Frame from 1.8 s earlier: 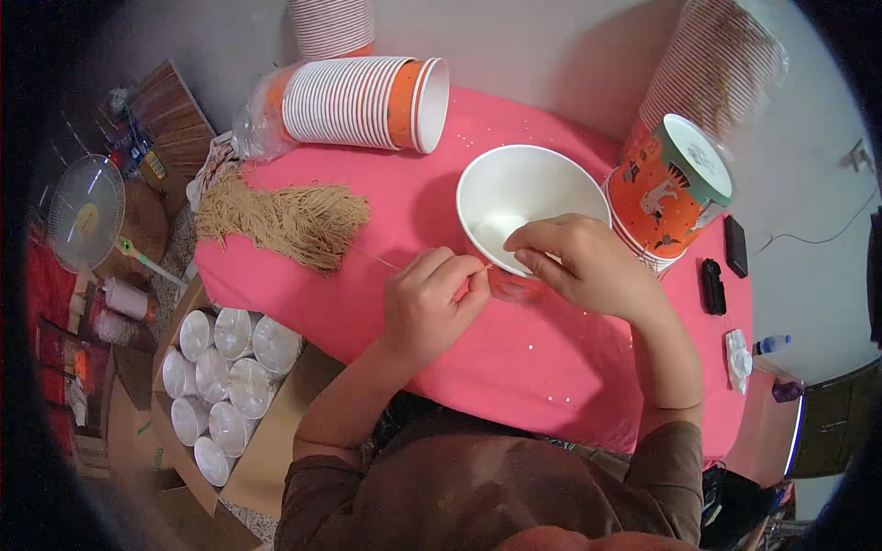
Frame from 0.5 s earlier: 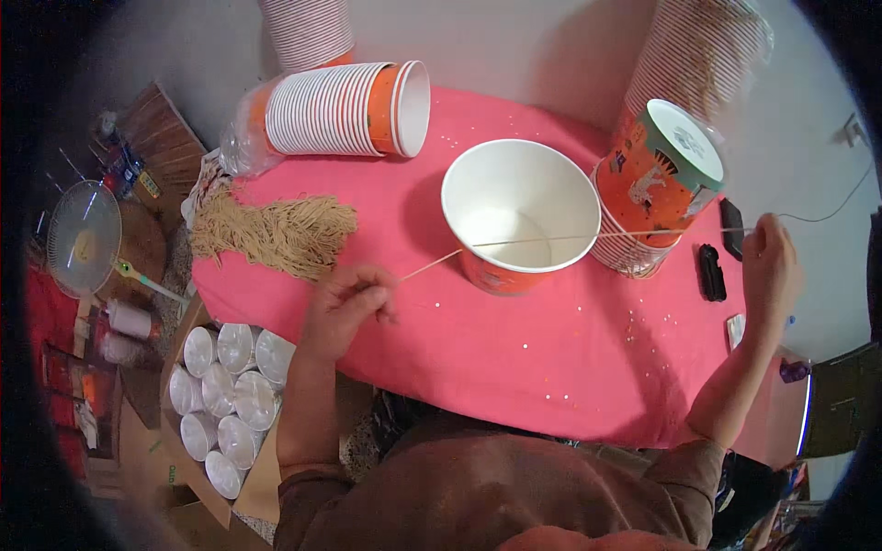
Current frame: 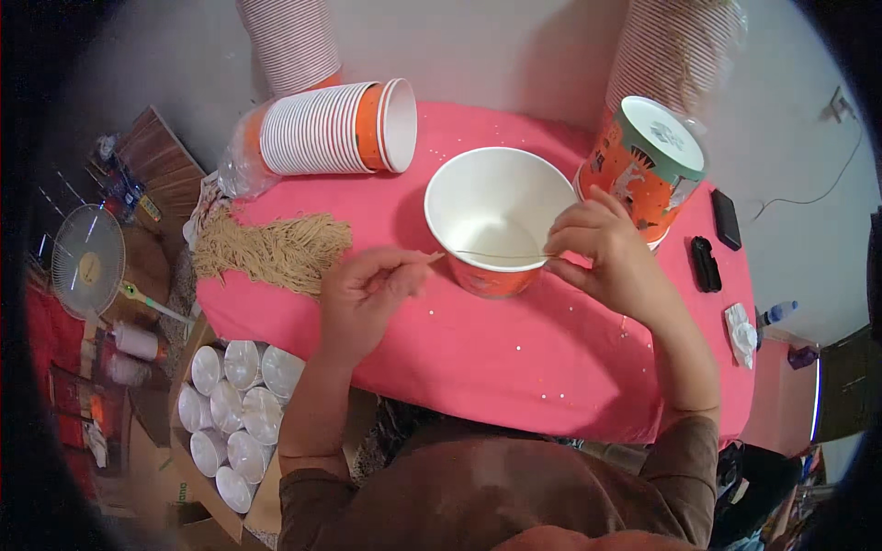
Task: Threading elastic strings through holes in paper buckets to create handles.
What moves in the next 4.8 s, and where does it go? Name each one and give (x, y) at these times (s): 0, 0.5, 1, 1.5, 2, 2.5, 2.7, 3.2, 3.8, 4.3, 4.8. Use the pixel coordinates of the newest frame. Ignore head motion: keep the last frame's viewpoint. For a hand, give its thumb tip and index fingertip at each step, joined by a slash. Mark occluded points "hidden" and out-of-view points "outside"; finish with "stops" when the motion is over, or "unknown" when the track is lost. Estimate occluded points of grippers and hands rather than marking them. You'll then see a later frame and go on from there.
orange printed paper bucket: (500, 220) (500, 220) (500, 220) (500, 220) (500, 220) (500, 220) (500, 220) (500, 220) (498, 193) (496, 209) (484, 195)
tan elastic string: (496, 255) (492, 242) (532, 301) (519, 317) (500, 322) (501, 315) (500, 303) (513, 307) (479, 254) (476, 246) (466, 241)
left hand: (410, 272)/(419, 259) (481, 258)/(480, 254) (460, 250)/(465, 247) (444, 257)/(450, 254) (451, 260)/(446, 254) (452, 256)/(450, 247) (443, 248)/(445, 245) (448, 248)/(454, 251) (459, 251)/(461, 249) (445, 267)/(445, 263) (456, 252)/(451, 240)
right hand: (561, 265)/(559, 246) (504, 214)/(500, 208) (491, 247)/(487, 235) (473, 252)/(473, 243) (462, 254)/(471, 247) (462, 247)/(479, 258) (465, 246)/(481, 248) (472, 254)/(477, 246) (483, 250)/(485, 242) (502, 248)/(502, 231) (491, 256)/(484, 234)

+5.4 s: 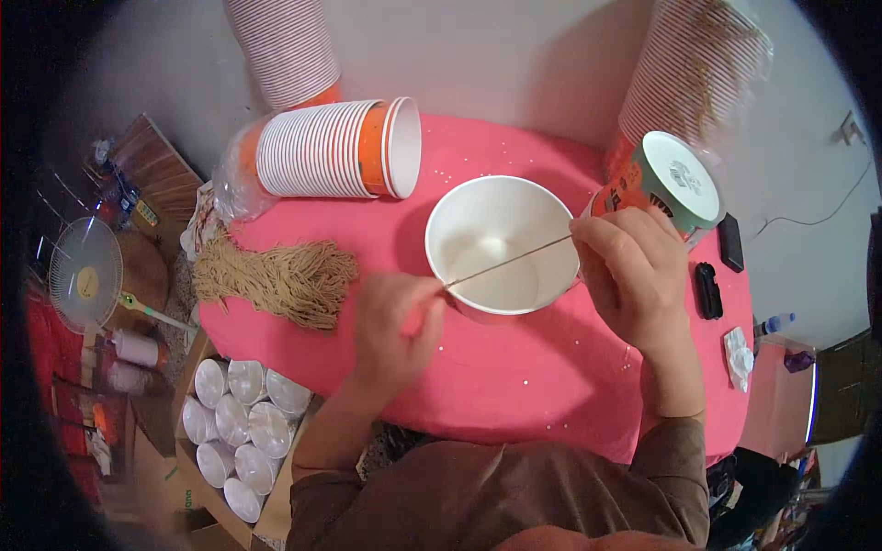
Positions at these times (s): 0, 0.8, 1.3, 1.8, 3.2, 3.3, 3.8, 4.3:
orange printed paper bucket: (500, 248) (478, 239) (483, 244) (483, 244) (513, 256) (506, 250) (494, 245) (493, 240)
tan elastic string: (510, 260) (481, 246) (532, 210) (443, 255) (520, 249) (509, 248) (472, 233) (474, 231)
left hand: (443, 310)/(440, 291) (481, 322)/(497, 325) (442, 349)/(449, 355) (484, 340)/(480, 330) (449, 327)/(462, 318) (455, 324)/(462, 311) (481, 314)/(484, 302) (478, 310)/(481, 298)
right hand: (582, 257)/(581, 232) (531, 310)/(525, 307) (583, 222)/(578, 211) (506, 351)/(477, 303) (532, 322)/(532, 310) (530, 320)/(530, 307) (510, 281)/(513, 266) (513, 286)/(515, 275)

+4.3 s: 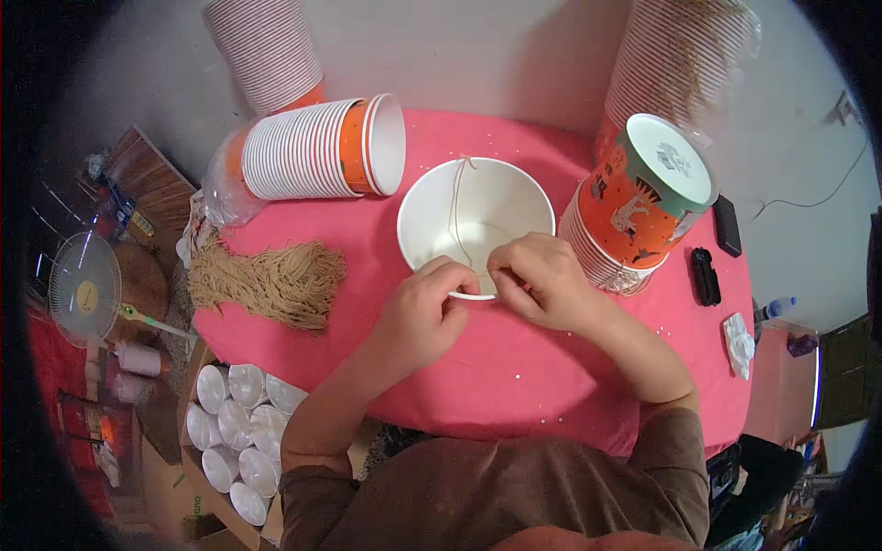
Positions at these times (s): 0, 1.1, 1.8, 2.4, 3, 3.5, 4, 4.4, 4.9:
orange printed paper bucket: (475, 231) (504, 240) (511, 243) (510, 242) (511, 241) (499, 254) (494, 237) (490, 238) (496, 244)
tan elastic string: (455, 223) (491, 230) (499, 235) (497, 237) (499, 238) (490, 249) (487, 242) (487, 238) (500, 248)
left hand: (464, 304)/(466, 291) (459, 337)/(474, 315) (459, 342)/(477, 318) (463, 344)/(479, 320) (464, 347)/(476, 326) (468, 326)/(469, 305) (466, 316)/(457, 310) (469, 306)/(461, 299) (429, 300)/(429, 301)
right hand: (498, 278)/(499, 266) (508, 319)/(506, 307) (507, 324)/(510, 314) (505, 325)/(507, 312) (505, 325)/(515, 315) (506, 324)/(502, 317) (499, 314)/(493, 302) (491, 312)/(481, 301) (498, 295)/(492, 287)

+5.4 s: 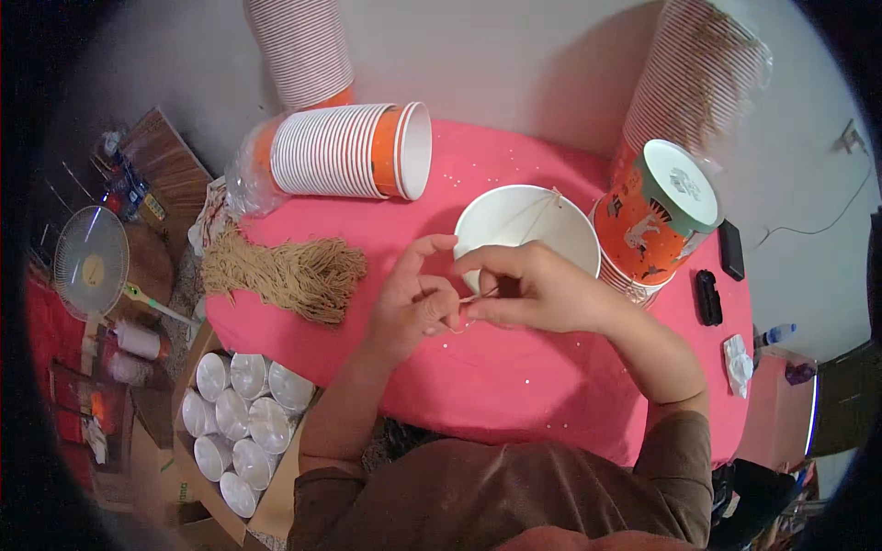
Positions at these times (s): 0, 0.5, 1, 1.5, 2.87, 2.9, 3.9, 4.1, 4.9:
orange printed paper bucket: (526, 245) (514, 249) (514, 249) (514, 249) (514, 249) (514, 249) (514, 249) (514, 249) (500, 254)
tan elastic string: (482, 293) (494, 279) (482, 275) (487, 267) (486, 294) (486, 294) (481, 285) (478, 284) (487, 294)
left hand: (453, 289)/(451, 244) (448, 274)/(451, 277) (469, 279)/(473, 280) (458, 288)/(463, 283) (468, 299)/(466, 291) (468, 297)/(466, 290) (459, 294)/(459, 290) (457, 294)/(459, 288) (479, 302)/(473, 296)
right hand: (479, 308)/(471, 284) (520, 269)/(521, 268) (504, 262)/(498, 246) (510, 266)/(516, 258) (479, 293)/(488, 283) (478, 292)/(488, 285) (482, 302)/(480, 291) (488, 290)/(486, 279) (508, 308)/(502, 289)

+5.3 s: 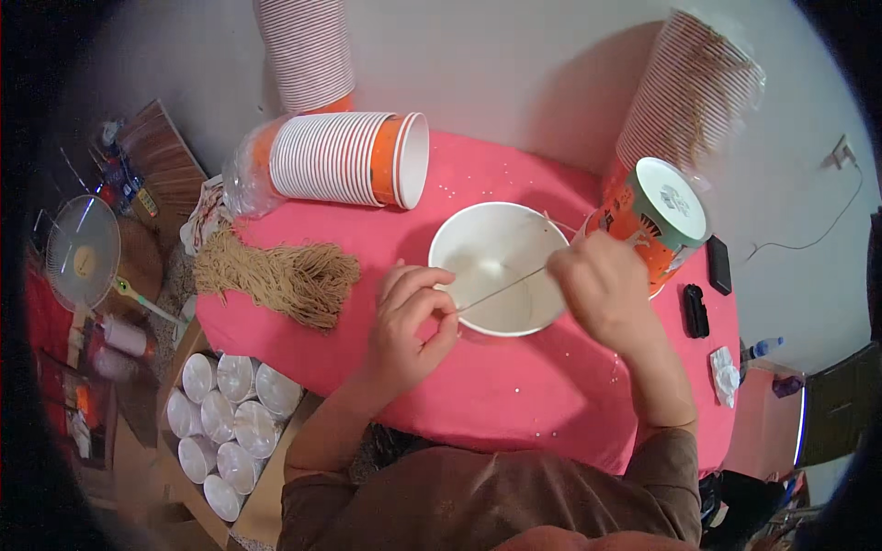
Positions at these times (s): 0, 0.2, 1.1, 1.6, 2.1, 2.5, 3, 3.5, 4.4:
orange printed paper bucket: (498, 269) (508, 272) (713, 188) (654, 221) (645, 228) stops
tan elastic string: (510, 285) (528, 290) hidden hidden hidden hidden hidden hidden hidden
orange printed paper bucket: (411, 160) (411, 160) (411, 160) (411, 160) (411, 160) (416, 162) (429, 164) (470, 206) (500, 270)
left hand: (453, 316)/(449, 310) (450, 320)/(449, 303) (455, 275)/(458, 263) (453, 281)/(457, 273) (417, 192)/(407, 184) (399, 189)/(384, 188) (408, 209)/(401, 159) (393, 207)/(390, 165) (382, 309)/(375, 300)
right hand: (552, 291)/(548, 264) (585, 280)/(590, 263) (787, 169)/(777, 152) (700, 178)/(690, 185) (721, 180)/(721, 166) (495, 245)/(491, 227) (417, 187)/(415, 197) (526, 209)/(519, 201) (496, 341)/(492, 328)

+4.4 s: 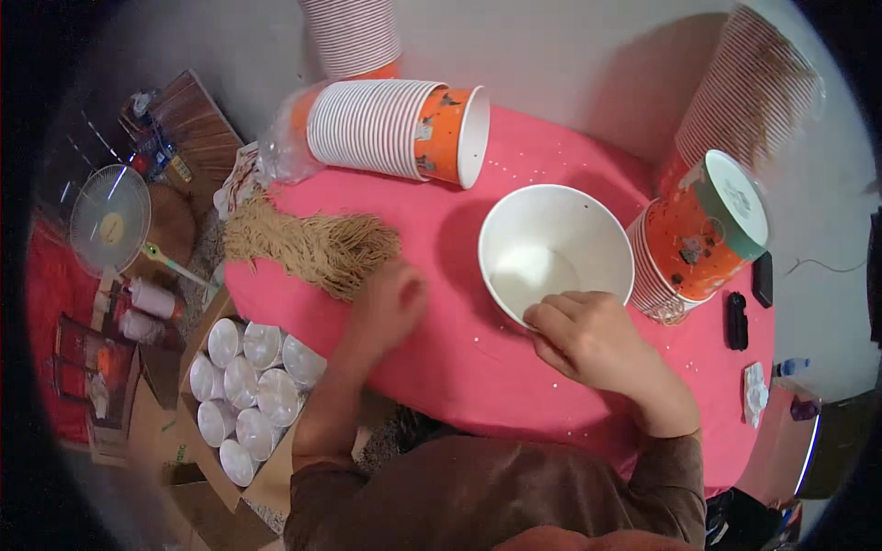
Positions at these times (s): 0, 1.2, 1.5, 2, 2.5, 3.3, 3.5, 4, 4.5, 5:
orange printed paper bucket: (555, 258) (554, 256) (555, 249) (554, 249) (555, 249) (555, 248) (557, 249) (581, 250) (593, 283) (601, 276)
tan elastic string: hidden (350, 256) (402, 303) (411, 300) (415, 300) (419, 300) (420, 300) (520, 282) (530, 348) (606, 353)
left hand: (423, 287)/(415, 277) (362, 252)/(358, 247) (481, 340)/(478, 335) (498, 314)/(493, 313) (507, 316)/(502, 316) (512, 307)/(506, 307) (512, 309)/(504, 309) (457, 298)/(452, 274) (473, 330)/(472, 315) (567, 356)/(578, 333)
right hand: (543, 334)/(541, 320) (537, 330)/(538, 316) (531, 320)/(535, 301) (554, 296)/(547, 281) (546, 298)/(542, 284) (537, 299)/(530, 291) (533, 299)/(525, 295) (657, 263)/(665, 253) (656, 300)/(662, 287) (637, 349)/(643, 333)

